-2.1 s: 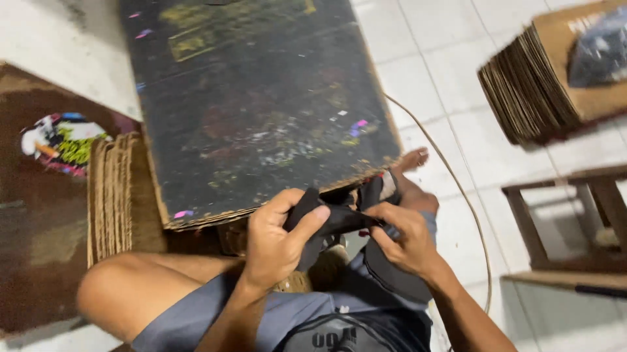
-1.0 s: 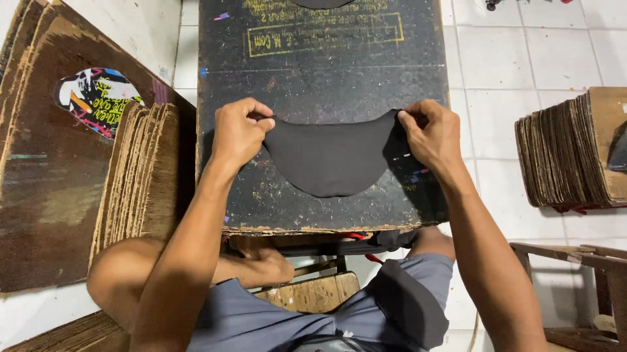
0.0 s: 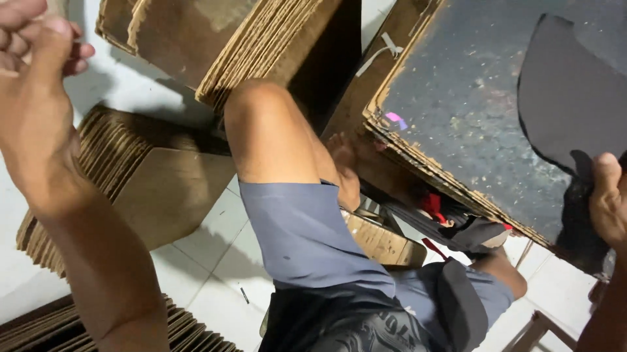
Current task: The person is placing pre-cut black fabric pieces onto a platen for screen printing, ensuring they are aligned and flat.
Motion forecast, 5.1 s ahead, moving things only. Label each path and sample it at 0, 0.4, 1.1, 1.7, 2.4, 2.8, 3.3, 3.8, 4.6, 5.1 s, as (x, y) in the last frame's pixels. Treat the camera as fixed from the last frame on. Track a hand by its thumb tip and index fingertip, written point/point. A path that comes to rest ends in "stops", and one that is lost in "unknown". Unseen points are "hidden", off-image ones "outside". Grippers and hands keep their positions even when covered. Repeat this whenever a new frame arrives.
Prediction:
black curved fabric piece: (578, 108) (578, 108) (578, 108) outside (556, 146) (575, 143) (575, 143) (575, 143) hidden hidden
left hand: (59, 25)/(45, 7) (283, 76)/(272, 40) (538, 54)/(552, 21) (578, 86)/(596, 80) (517, 63)/(536, 47) (542, 58)/(556, 29) (581, 216)/(598, 130) outside outside outside/(466, 351)

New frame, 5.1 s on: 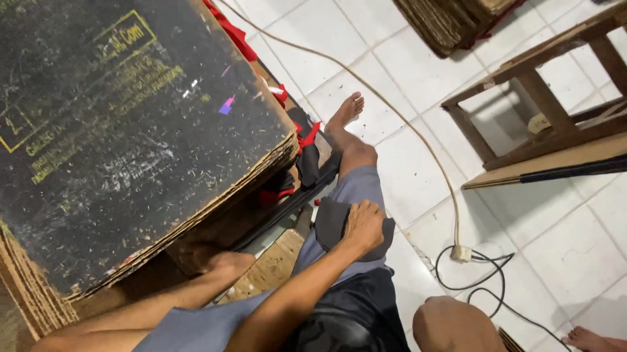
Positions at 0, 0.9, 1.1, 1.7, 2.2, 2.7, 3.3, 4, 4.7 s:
black curved fabric piece: (343, 227) (355, 235) (355, 235) (335, 228) (128, 172) (52, 35) outside outside outside
left hand: (379, 230)/(378, 227) (377, 226)/(382, 219) (379, 224)/(387, 212) (284, 234)/(290, 229) (47, 183)/(39, 175) outside outside outside (209, 287)/(215, 234)

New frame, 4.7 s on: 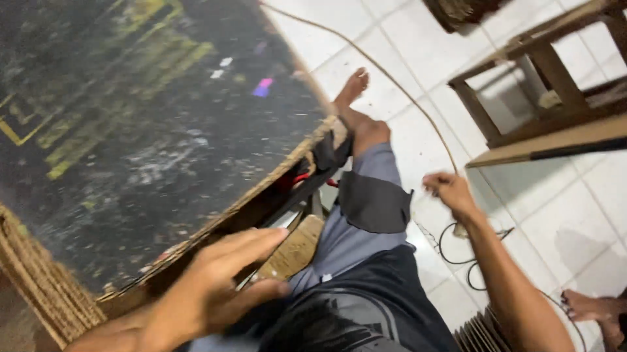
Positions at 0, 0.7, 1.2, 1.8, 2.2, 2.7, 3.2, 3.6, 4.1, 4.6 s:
black curved fabric piece: (375, 203) (418, 202) (240, 287) (186, 203) (166, 165) (163, 150) (160, 137) (160, 137) (160, 137) hidden
black curved fabric piece: hidden hidden hidden hidden hidden hidden hidden hidden (403, 209) (427, 205)
left hand: (283, 284)/(286, 230) (398, 198)/(396, 184) (215, 245)/(208, 241) (127, 209)/(119, 204) (89, 175)/(84, 169) (69, 164)/(66, 158) (149, 153)/(100, 129) (200, 174)/(124, 145) (390, 233)/(381, 198) (426, 207)/(427, 185)
right hand: (424, 175)/(424, 174) (400, 196)/(405, 166) (324, 212)/(315, 206) (239, 117)/(234, 106) (203, 67)/(201, 58) (193, 49)/(194, 43) (184, 151)/(149, 106) (215, 99)/(199, 47) (414, 200)/(414, 201) (419, 209)/(430, 187)

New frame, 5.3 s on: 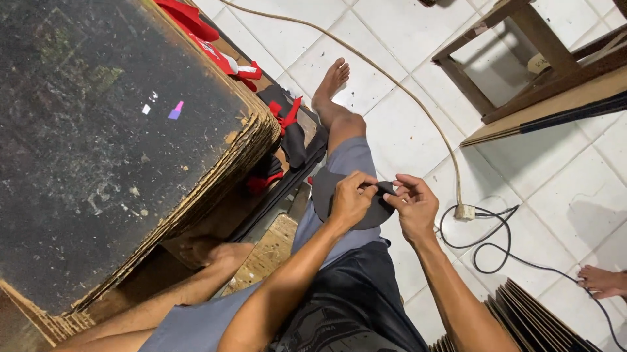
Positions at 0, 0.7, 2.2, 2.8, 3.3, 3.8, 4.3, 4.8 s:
black curved fabric piece: (353, 202) (350, 205) (77, 221) outside outside outside outside outside
left hand: (375, 188)/(374, 183) (373, 193)/(371, 185) (43, 264)/(32, 230) outside outside outside outside (140, 226)/(122, 227)
right hand: (382, 197)/(398, 176) (380, 196)/(391, 174) (147, 103)/(143, 89) outside outside outside outside (353, 59)/(362, 38)

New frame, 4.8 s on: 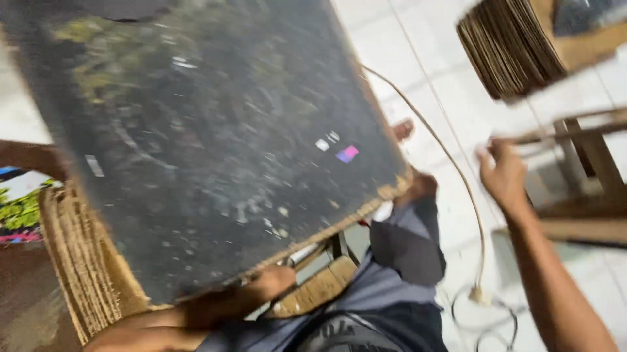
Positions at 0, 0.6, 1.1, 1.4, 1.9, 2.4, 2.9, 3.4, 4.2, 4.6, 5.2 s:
black curved fabric piece: (407, 252) (423, 264) (450, 289) (369, 297) (289, 240) (264, 210) (253, 175) (245, 174) stops
red fabric strip: hidden hidden hidden (403, 246) (403, 246) (403, 246) (403, 246) (403, 246) (403, 246) (416, 258) (418, 266)
left hand: (215, 228)/(196, 223) (348, 323)/(334, 289) (423, 256)/(424, 246) (311, 270)/(312, 253) (241, 228)/(219, 230) (179, 209)/(175, 204) (164, 173)/(162, 171) (253, 192)/(215, 161) (341, 235)/(288, 181) (397, 266)/(414, 239) (349, 304)/(352, 279)
right hand: (477, 146)/(492, 131) (453, 260)/(459, 253) (438, 276)/(447, 238) (410, 272)/(404, 265) (339, 190)/(332, 177) (317, 139)/(314, 131) (301, 102)/(304, 96) (271, 199)/(259, 154) unknown

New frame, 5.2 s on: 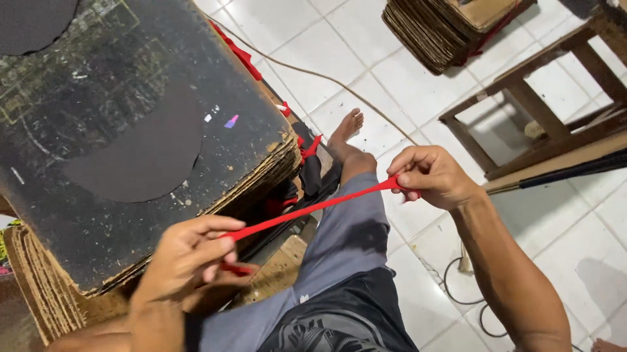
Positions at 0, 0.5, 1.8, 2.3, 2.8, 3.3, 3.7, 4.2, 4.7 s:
red fabric strip: (312, 208) (266, 213) (120, 75) hidden hidden hidden hidden hidden hidden
black fabric bundle tied with red strip: (311, 166) (311, 166) (313, 152) (327, 163) (319, 188) (306, 193) (287, 196) (260, 190) (254, 203)
left hand: (232, 244)/(243, 226) (104, 284)/(104, 271) (192, 314)/(207, 283) (317, 203)/(307, 195) (343, 202)/(331, 175) (333, 237)/(321, 192) (313, 250)/(301, 211) (281, 207)/(268, 180) (273, 190)/(251, 173)
right hand: (400, 180)/(391, 173) (407, 166)/(400, 143) (308, 174)/(323, 160) (338, 189)/(343, 168) (362, 184)/(364, 165) (357, 183)/(352, 159) (355, 184)/(355, 156) (375, 204)/(379, 169) (365, 203)/(374, 181)

